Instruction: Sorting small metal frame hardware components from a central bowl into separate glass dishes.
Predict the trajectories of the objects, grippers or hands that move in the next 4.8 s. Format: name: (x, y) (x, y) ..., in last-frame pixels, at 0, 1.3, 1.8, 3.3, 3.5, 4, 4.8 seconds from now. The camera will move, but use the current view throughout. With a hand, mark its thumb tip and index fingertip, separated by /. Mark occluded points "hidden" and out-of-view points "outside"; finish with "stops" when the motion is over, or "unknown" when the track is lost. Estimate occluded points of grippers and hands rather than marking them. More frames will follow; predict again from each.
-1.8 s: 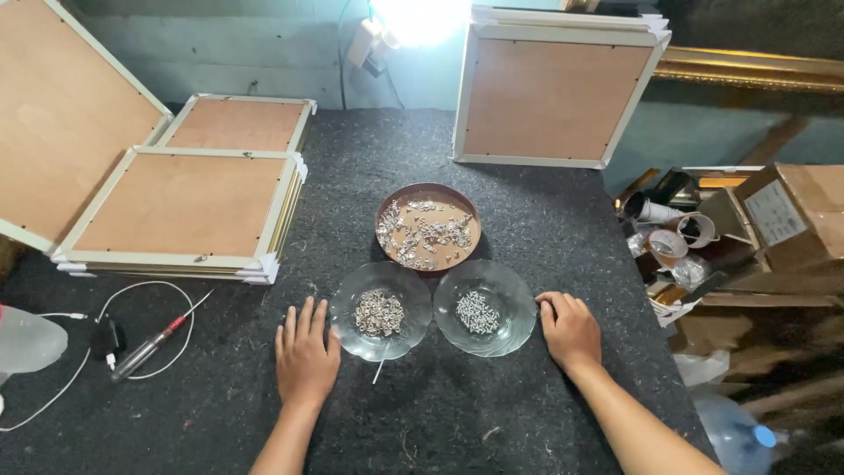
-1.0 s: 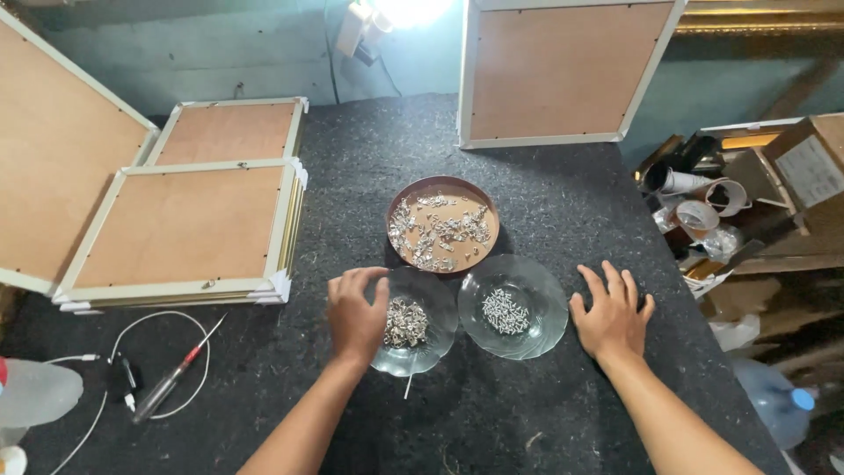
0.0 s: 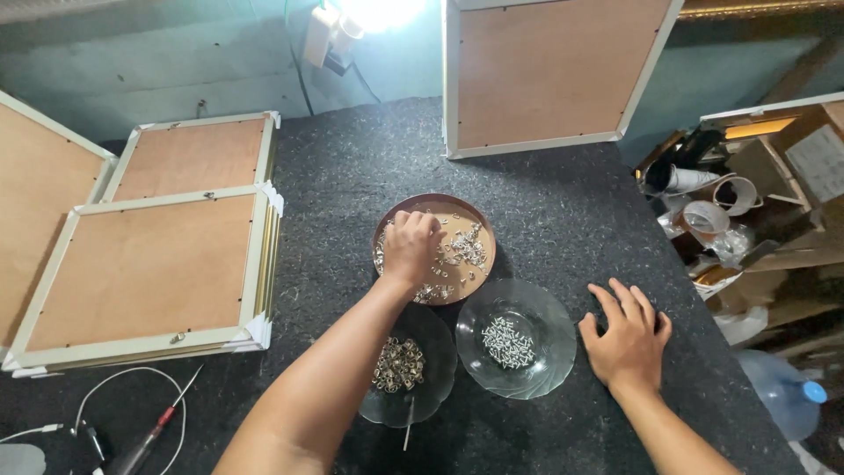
small silver screw: hidden hidden hidden (477, 292) (486, 309) hidden hidden
left hand: (444, 234)/(434, 233) (487, 279)/(493, 272) (473, 299)/(477, 282) (488, 295)/(486, 292) (495, 312)/(497, 305) (457, 260)/(460, 255) (467, 262)/(464, 259)

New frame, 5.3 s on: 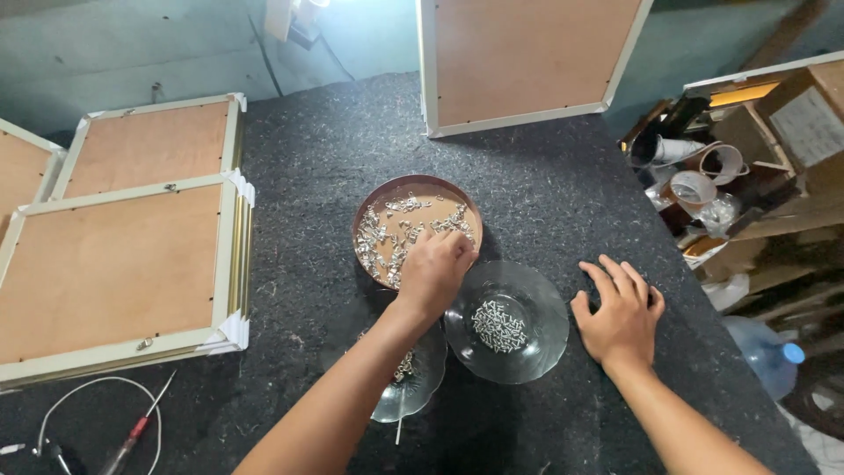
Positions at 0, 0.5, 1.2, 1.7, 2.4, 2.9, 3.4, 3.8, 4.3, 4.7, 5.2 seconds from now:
small metal hanger clip: (470, 247) (481, 293) (481, 293) hidden hidden hidden hidden hidden hidden hidden hidden
left hand: (475, 255)/(467, 255) (460, 270)/(460, 266) (475, 273)/(476, 269) (476, 294)/(478, 298) (487, 289)/(490, 276) (453, 261)/(452, 252) (454, 237)/(446, 236) (460, 242)/(461, 241) (489, 269)/(489, 263) (453, 253)/(459, 241) (444, 228)/(444, 225)

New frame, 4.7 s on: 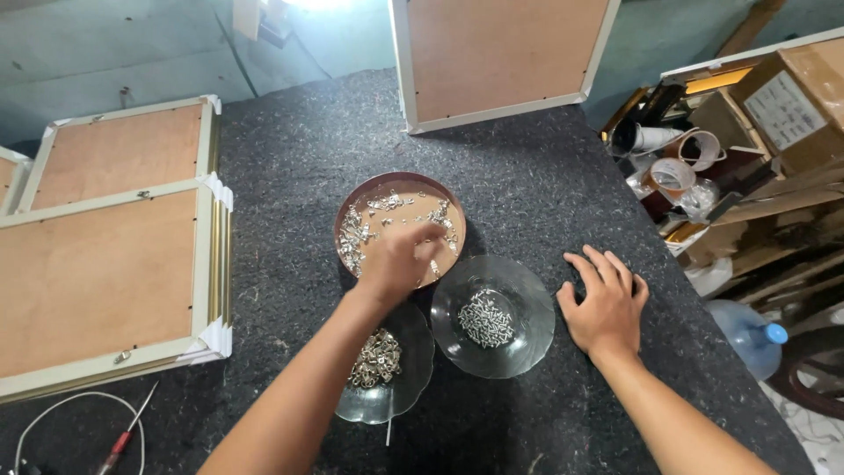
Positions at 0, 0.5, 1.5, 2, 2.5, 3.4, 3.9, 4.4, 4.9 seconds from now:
left hand: (436, 249)/(441, 236) (427, 224)/(427, 221) (485, 298)/(491, 273) (421, 224)/(422, 223) (420, 225)/(422, 222) (477, 280)/(483, 264) (429, 224)/(434, 213) (420, 217)/(419, 215) (457, 245)/(464, 241)

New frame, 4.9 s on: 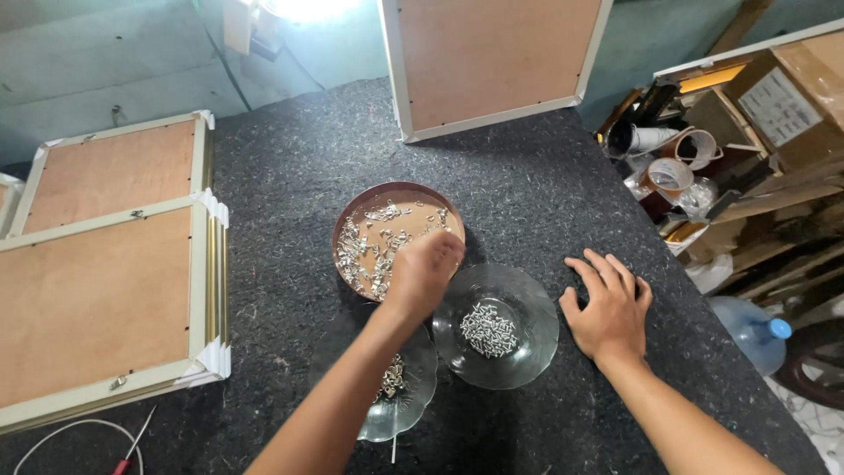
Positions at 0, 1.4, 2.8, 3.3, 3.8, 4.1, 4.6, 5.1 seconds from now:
left hand: (456, 255)/(462, 250) (427, 238)/(436, 236) (433, 211)/(434, 212) (502, 307)/(504, 293) (438, 213)/(436, 210) (446, 206)/(441, 208) (425, 215)/(425, 229) (503, 286)/(478, 319)

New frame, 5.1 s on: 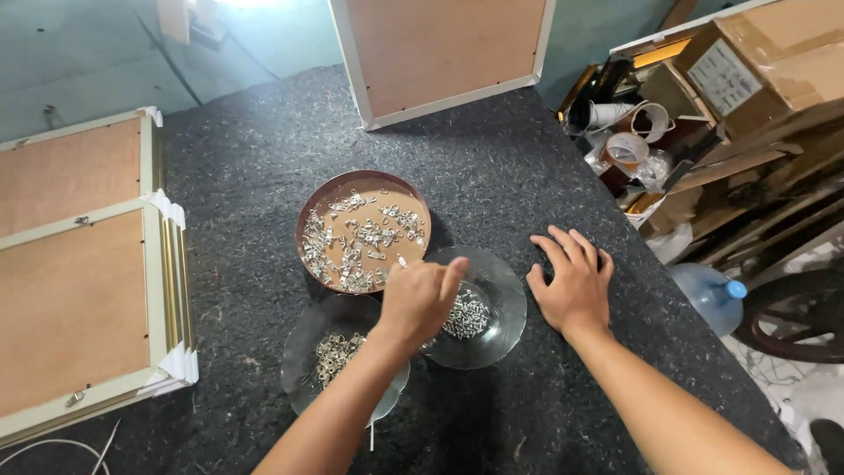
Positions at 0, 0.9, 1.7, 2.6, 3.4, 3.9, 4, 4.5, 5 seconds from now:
left hand: (464, 267)/(444, 301) (387, 208)/(388, 209) (304, 351)/(304, 342) (394, 217)/(396, 215) (456, 295)/(462, 277) (395, 228)/(400, 217) (397, 226)/(401, 224) (389, 228)/(390, 219) (457, 276)/(456, 269)

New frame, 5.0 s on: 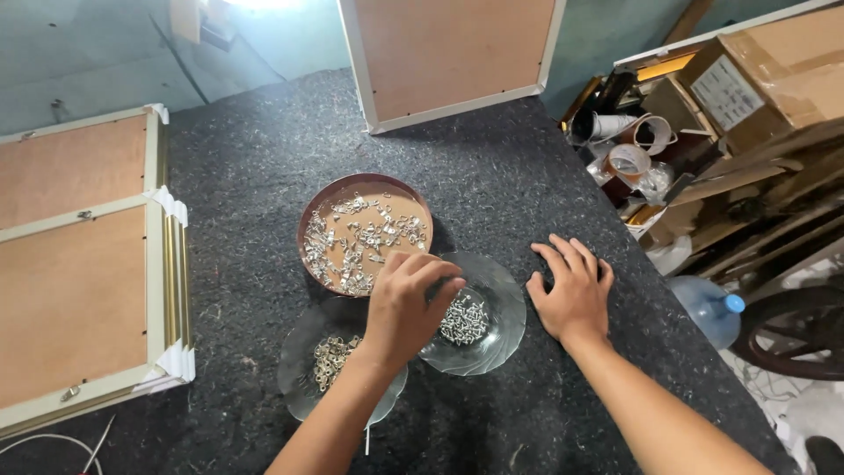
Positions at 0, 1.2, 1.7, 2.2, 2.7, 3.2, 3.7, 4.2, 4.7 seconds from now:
left hand: (460, 282)/(459, 275) (386, 227)/(391, 221) (397, 229)/(389, 223) (394, 215)/(380, 220) (402, 219)/(398, 222) (465, 284)/(447, 287) (357, 257)/(353, 262) (375, 283)/(393, 283) (383, 271)/(392, 270)

